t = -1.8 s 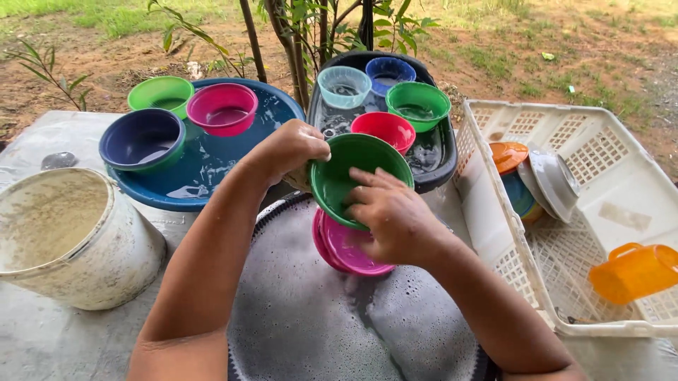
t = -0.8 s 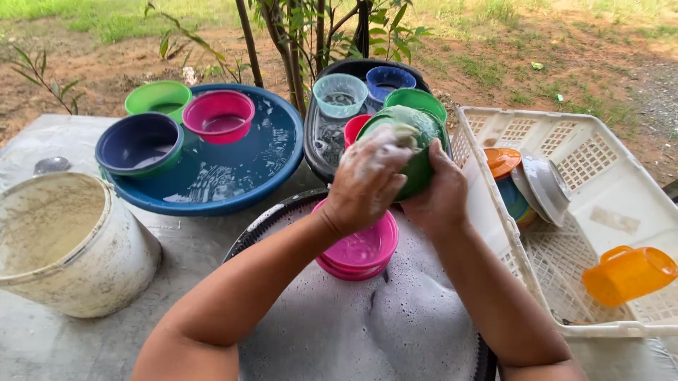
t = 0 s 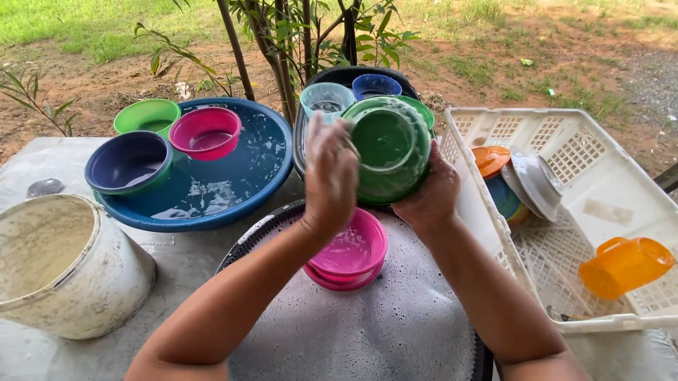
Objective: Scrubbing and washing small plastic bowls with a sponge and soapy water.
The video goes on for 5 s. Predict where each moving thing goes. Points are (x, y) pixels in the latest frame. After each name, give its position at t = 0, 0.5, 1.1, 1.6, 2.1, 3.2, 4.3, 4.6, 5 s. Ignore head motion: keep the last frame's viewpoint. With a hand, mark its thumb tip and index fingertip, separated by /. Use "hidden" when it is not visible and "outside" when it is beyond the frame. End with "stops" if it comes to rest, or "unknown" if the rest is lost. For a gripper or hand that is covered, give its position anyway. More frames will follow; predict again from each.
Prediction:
dark green plastic bowl: (385, 149) (368, 147) (357, 160) (334, 170) (408, 119) (382, 146) stops
pink plastic bowl: (347, 243) (347, 243) (347, 243) (347, 243) (347, 243) (318, 236) (345, 183) (384, 164) (370, 185)
soapy yellowish scrubbing sponge: (341, 143) (360, 178) (336, 137) (340, 140) (342, 142) (313, 124) (335, 143) (391, 172) (362, 167)
left hand: (349, 152)/(351, 127) (381, 186)/(380, 184) (351, 142)/(344, 136) (350, 145)/(353, 147) (347, 151)/(354, 151) (308, 139)/(317, 121) (344, 144)/(345, 140) (393, 181)/(381, 182) (383, 166)/(372, 175)
right hand: (436, 137)/(407, 129) (426, 138)/(388, 142) (383, 150)/(384, 127) (366, 161)/(367, 136) (427, 126)/(446, 101) (326, 250)/(332, 253) (366, 169)/(358, 173) (408, 141)/(405, 149) (384, 156)/(383, 162)

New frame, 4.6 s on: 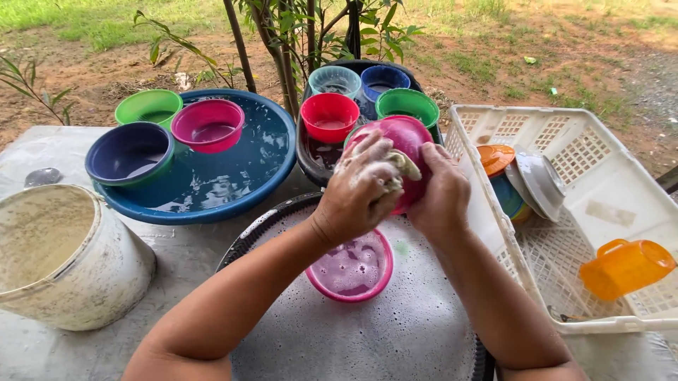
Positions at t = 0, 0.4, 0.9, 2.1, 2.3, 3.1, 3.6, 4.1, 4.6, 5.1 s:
pink plastic bowl: (394, 161) (378, 182) (378, 162) (347, 172) (366, 157) (397, 130) (400, 117) stops
pink plastic bowl: (349, 262) (349, 262) (349, 262) (349, 262) (349, 262) (349, 262) (349, 262) (345, 226) (375, 155) (373, 165)
soapy yellowish scrubbing sponge: (398, 169) (369, 164) (324, 120) (345, 154) (346, 159) (324, 150) (325, 149) (305, 132) (387, 173) (377, 187)
left hand: (400, 179)/(388, 180) (390, 164)/(378, 172) (336, 121)/(330, 133) (365, 162)/(364, 163) (348, 158)/(345, 167) (318, 148)/(324, 135) (317, 155)/(330, 134) (298, 137)/(299, 120) (392, 184)/(390, 176) (382, 185)/(379, 189)
right hand: (416, 138)/(412, 146) (391, 153)/(389, 159) (429, 142)/(422, 142) (379, 154)/(374, 134) (397, 147)/(392, 123) (444, 123)/(429, 121) (355, 240)/(351, 222) (357, 213)/(352, 207) (415, 172)/(413, 120) (407, 185)/(400, 129)

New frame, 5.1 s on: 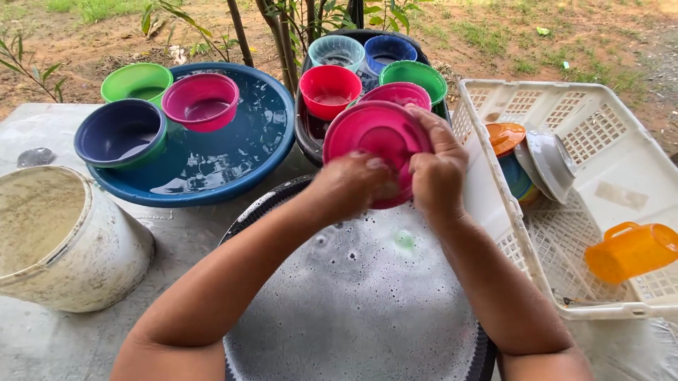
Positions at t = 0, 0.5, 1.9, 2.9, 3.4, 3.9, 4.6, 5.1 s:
pink plastic bowl: (377, 152) (362, 153) (392, 142) (392, 139) (391, 143) (361, 197) (389, 151) (380, 106)
soapy yellowish scrubbing sponge: (379, 175) (382, 177) (365, 166) (372, 162) (371, 164) (350, 158) (316, 150) (338, 165)
left hand: (384, 173)/(381, 177) (379, 207)/(385, 189) (381, 166)/(377, 154) (366, 159)/(360, 149) (407, 169)/(373, 132) (369, 159)/(371, 141) (325, 138)/(338, 139) (351, 146)/(358, 146)
right hand: (411, 173)/(405, 113) (403, 170)/(396, 124) (429, 129)/(416, 128) (432, 152)/(416, 132) (432, 135)/(406, 139) (364, 184)/(354, 189) (437, 157)/(430, 164) (379, 154)/(374, 164)

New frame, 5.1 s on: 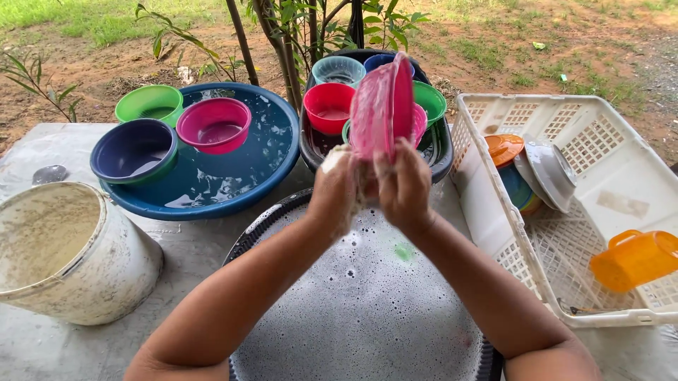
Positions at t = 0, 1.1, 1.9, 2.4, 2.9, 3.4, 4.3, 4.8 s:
pink plastic bowl: (381, 111) (404, 140) stops
pink plastic bowl: (214, 125) (214, 125) (347, 196) (439, 355) stops
navy plastic bowl: (133, 149) (133, 149) (133, 149) (133, 149) (224, 125) (345, 264) (306, 362) (306, 362)
green plastic bowl: (161, 171) (161, 171) (161, 171) (161, 171) (236, 147) (366, 304) hidden hidden
lime green plastic bowl: (149, 106) (149, 106) (149, 106) (149, 106) (149, 106) (149, 106) (171, 116) (333, 221)
soapy yellowish scrubbing sponge: (341, 169) (361, 150) (412, 127) (417, 127) (416, 127) (412, 129) (402, 140) (403, 137)
left hand: (354, 150)/(360, 150) (330, 122)/(325, 102) (331, 205)/(340, 199) (225, 136)/(209, 129) (224, 156)/(220, 150) (357, 329)/(327, 293) (186, 120)/(183, 123) (322, 204)/(340, 195)
right hand: (381, 157)/(377, 167) (366, 159)/(371, 138) (406, 145)/(425, 119) (409, 143)/(430, 118) (411, 144)/(428, 119) (408, 146)/(424, 121) (401, 155)/(414, 133) (399, 158)/(413, 129)

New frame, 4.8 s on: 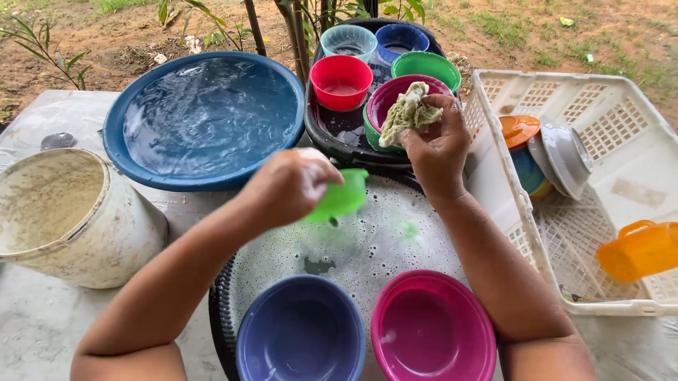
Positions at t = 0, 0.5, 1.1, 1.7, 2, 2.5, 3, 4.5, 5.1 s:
lime green plastic bowl: (335, 195) (352, 205) (340, 204) (342, 142) (375, 120) (386, 104) (360, 113) (357, 115) (408, 86)
soapy yellowish scrubbing sponge: (410, 113) (328, 121) (312, 99) (336, 92) (347, 114) (383, 148) (311, 116) (367, 143) (298, 102)
left hand: (325, 179)/(343, 171) (343, 126)/(347, 99) (319, 84)/(307, 76) (337, 82)/(342, 99) (354, 112)/(356, 102) (397, 155)/(395, 139) (339, 114)/(327, 110) (396, 174)/(385, 149) (316, 93)/(309, 108)
right hand: (405, 135)/(421, 105) (339, 228)/(355, 152) (344, 220)/(340, 207) (349, 121)/(335, 115) (405, 87)/(383, 84) (440, 85)/(410, 80) (408, 86)/(387, 101) (390, 100)/(383, 71) (338, 165)/(356, 140)

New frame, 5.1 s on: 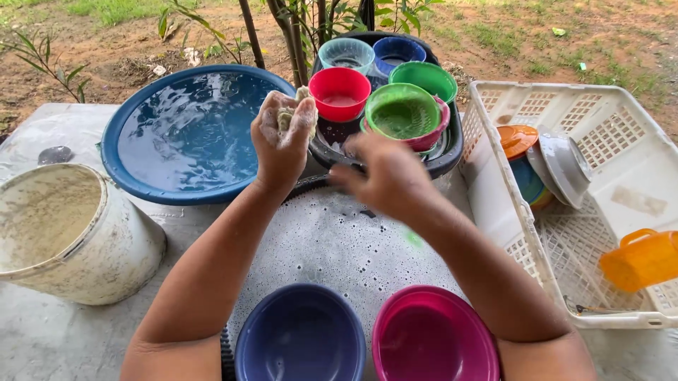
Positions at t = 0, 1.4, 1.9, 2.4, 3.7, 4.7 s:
navy plastic bowl: (300, 339) (357, 137) (374, 138) (359, 138) (378, 133) (378, 122)
soapy yellowish scrubbing sponge: (295, 114) (369, 137) (384, 160) (382, 157) (368, 140) (312, 115)
left hand: (312, 105)/(306, 119) (378, 147)/(373, 143) (380, 167)/(386, 167) (386, 193)/(391, 165) (382, 148)/(377, 137) (319, 116)/(319, 87)
right hand: (335, 177)/(353, 151) (395, 150)/(393, 137) (404, 156)/(410, 142) (394, 141)/(411, 124) (404, 116)/(402, 113) (439, 106)/(424, 103)

